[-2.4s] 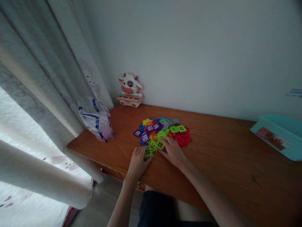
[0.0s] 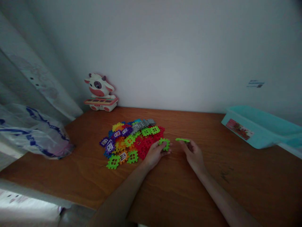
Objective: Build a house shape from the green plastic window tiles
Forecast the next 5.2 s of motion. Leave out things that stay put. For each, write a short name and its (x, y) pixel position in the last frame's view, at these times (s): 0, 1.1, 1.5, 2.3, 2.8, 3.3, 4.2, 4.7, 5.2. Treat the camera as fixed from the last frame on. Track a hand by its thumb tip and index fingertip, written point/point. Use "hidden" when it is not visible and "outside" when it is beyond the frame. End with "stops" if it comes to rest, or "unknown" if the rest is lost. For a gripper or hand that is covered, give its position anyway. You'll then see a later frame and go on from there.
green window tile: (183, 140) (182, 142) (181, 142) (182, 145) (184, 147) (189, 143) (189, 144) (191, 145) (190, 142)
green window tile: (165, 144) (172, 141) (173, 142) (173, 144) (175, 146) (180, 142) (180, 141) (182, 141) (184, 138)
green window tile: (155, 130) (155, 130) (155, 130) (155, 130) (155, 130) (155, 130) (158, 133) (158, 133) (173, 146)
left hand: (167, 142)/(168, 143) (174, 141)/(175, 145) (176, 143)/(176, 147) (176, 144)/(177, 147) (179, 147)/(180, 148) (156, 136)/(156, 128) (159, 139)/(159, 134) (160, 138)/(160, 130) (174, 149)/(176, 146)
right hand: (181, 141)/(181, 140) (181, 143)/(178, 142) (181, 145)/(177, 144) (179, 147)/(176, 143) (180, 147)/(178, 141) (184, 142)/(184, 139) stops

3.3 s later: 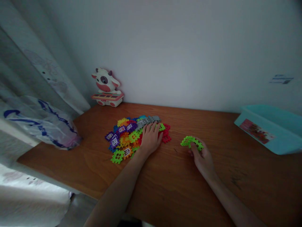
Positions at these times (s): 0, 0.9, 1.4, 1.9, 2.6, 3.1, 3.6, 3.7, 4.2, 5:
green window tile: (197, 143) (197, 143) (199, 145) (198, 142) (197, 134) (194, 137) (196, 139) (195, 139) (193, 141) (188, 145)
green window tile: (161, 127) (163, 130) (163, 131) (180, 145) (180, 141) (180, 140) (178, 139) (179, 139) (178, 139) (178, 141)
left hand: (162, 133)/(162, 125) (164, 137)/(165, 132) (165, 136)/(166, 127) (180, 148)/(182, 145) (183, 145)/(176, 137) (179, 141)/(175, 135) (178, 139)/(175, 140) (178, 139)/(176, 142) (176, 137)/(179, 139) (178, 139)/(182, 144)
right hand: (191, 142)/(192, 138) (191, 141)/(191, 137) (191, 141)/(192, 137) (191, 141)/(193, 136) (198, 140)/(198, 137) (191, 145)/(194, 134) (190, 147)/(195, 133) (190, 148)/(194, 133) (188, 150)/(192, 135) (184, 152)/(190, 141)

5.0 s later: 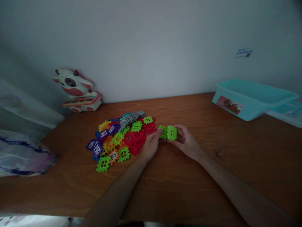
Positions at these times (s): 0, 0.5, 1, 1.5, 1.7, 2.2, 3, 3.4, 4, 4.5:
green window tile: (172, 133) (177, 127) (178, 129) (177, 128) (179, 132) (180, 133) (184, 134) (184, 132) (183, 132) (180, 132)
green window tile: (168, 134) (171, 131) (172, 132) (171, 130) (173, 130) (173, 130) (176, 129) (175, 128) stops
green window tile: (162, 132) (165, 127) (166, 129) (165, 129) (167, 131) (165, 132) (169, 131) stops
left hand: (162, 129)/(167, 133) (167, 134)/(168, 128) (169, 138)/(167, 127) (170, 137)/(169, 126) (172, 139)/(172, 130) (168, 135)/(170, 139) (171, 138)/(173, 131) (173, 140)/(170, 129) (175, 145)/(174, 134) (174, 142)/(172, 131)
right hand: (169, 141)/(173, 128) (171, 137)/(175, 126) (173, 136)/(174, 127) (171, 135)/(174, 125) (172, 133)/(174, 123) (173, 131)/(173, 129) (174, 131)/(175, 128) (178, 128)/(177, 124) (177, 131)/(173, 126) (174, 131)/(173, 126)

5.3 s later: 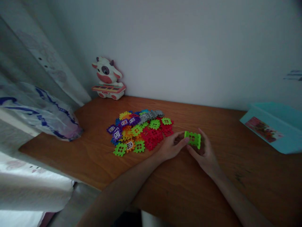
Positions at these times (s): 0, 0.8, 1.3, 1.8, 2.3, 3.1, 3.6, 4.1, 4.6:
green window tile: (193, 139) (195, 140) (194, 141) (193, 141) (195, 140) (191, 143) (189, 143) (188, 143) (186, 137)
green window tile: (187, 136) (189, 135) (188, 136) (188, 135) (189, 135) (185, 136) (185, 137) (184, 137) (174, 133)
green window tile: (155, 124) (157, 123) (158, 124) (159, 125) (168, 128) (179, 148) stops
left hand: (189, 139)/(189, 134) (159, 126)/(155, 121) (160, 129)/(157, 124) (160, 129)/(158, 125) (169, 132)/(170, 130) (188, 147)/(187, 133) (187, 148)/(187, 132) (187, 145)/(185, 133) (179, 139)/(178, 124)
right hand: (188, 145)/(198, 129) (188, 143)/(196, 135) (188, 143)/(195, 135) (187, 143)/(195, 135) (189, 142)/(197, 135) (189, 146)/(191, 135) (195, 147)/(195, 134) (194, 146)/(196, 133) (197, 143)/(201, 131)

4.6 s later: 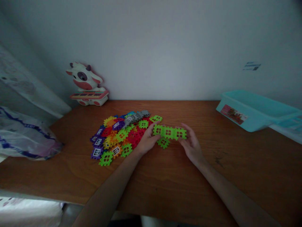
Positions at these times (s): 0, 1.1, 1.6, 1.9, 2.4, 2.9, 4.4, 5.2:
green window tile: (181, 134) (182, 139) (196, 134) (199, 144) (188, 157) (183, 157) (180, 161) (180, 161)
green window tile: (169, 132) (171, 139) (186, 130) (188, 145) (176, 158) (172, 157) (168, 159) (168, 159)
green window tile: (159, 131) (160, 136) (172, 127) (171, 145) (164, 159) (161, 157) hidden hidden
green window tile: (164, 143) (164, 143) (165, 141) (166, 141) (169, 142) (170, 143) stops
left hand: (163, 135)/(161, 121) (168, 136)/(166, 133) (169, 144)/(168, 135) (164, 145)/(170, 141) (166, 137)/(171, 137) (170, 153)/(170, 150) (168, 150)/(169, 151) (164, 153)/(169, 148)
right hand: (179, 136)/(181, 124) (175, 136)/(173, 133) (187, 128)/(186, 127) (186, 139)/(185, 138) (175, 152)/(178, 153) (173, 149)/(170, 145) (172, 150)/(172, 152) (176, 141)/(175, 143)

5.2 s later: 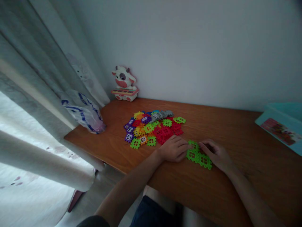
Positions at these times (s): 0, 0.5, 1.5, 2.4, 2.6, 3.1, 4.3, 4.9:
green window tile: (135, 144) (138, 145) (150, 145) (168, 159) stops
green window tile: (151, 141) (151, 141) (165, 154) (187, 171) stops
green window tile: (149, 128) (149, 128) (149, 128) (149, 128) (151, 128) (150, 130) (187, 138) (187, 138)
green window tile: (167, 122) (167, 122) (167, 122) (167, 122) (162, 124) (156, 125) (200, 137) (203, 137)
left hand: (185, 152)/(191, 149) (139, 149)/(140, 140) (153, 150)/(153, 139) (153, 132)/(148, 125) (151, 132)/(149, 126) (149, 132)/(151, 127) (181, 133)/(181, 124) (171, 129)/(169, 125)
right hand: (199, 144)/(198, 146) (167, 150)/(165, 146) (165, 158)/(163, 149) (165, 132)/(165, 131) (155, 123)/(158, 121) (157, 124)/(158, 127) (203, 133)/(203, 134) (175, 123)/(177, 122)

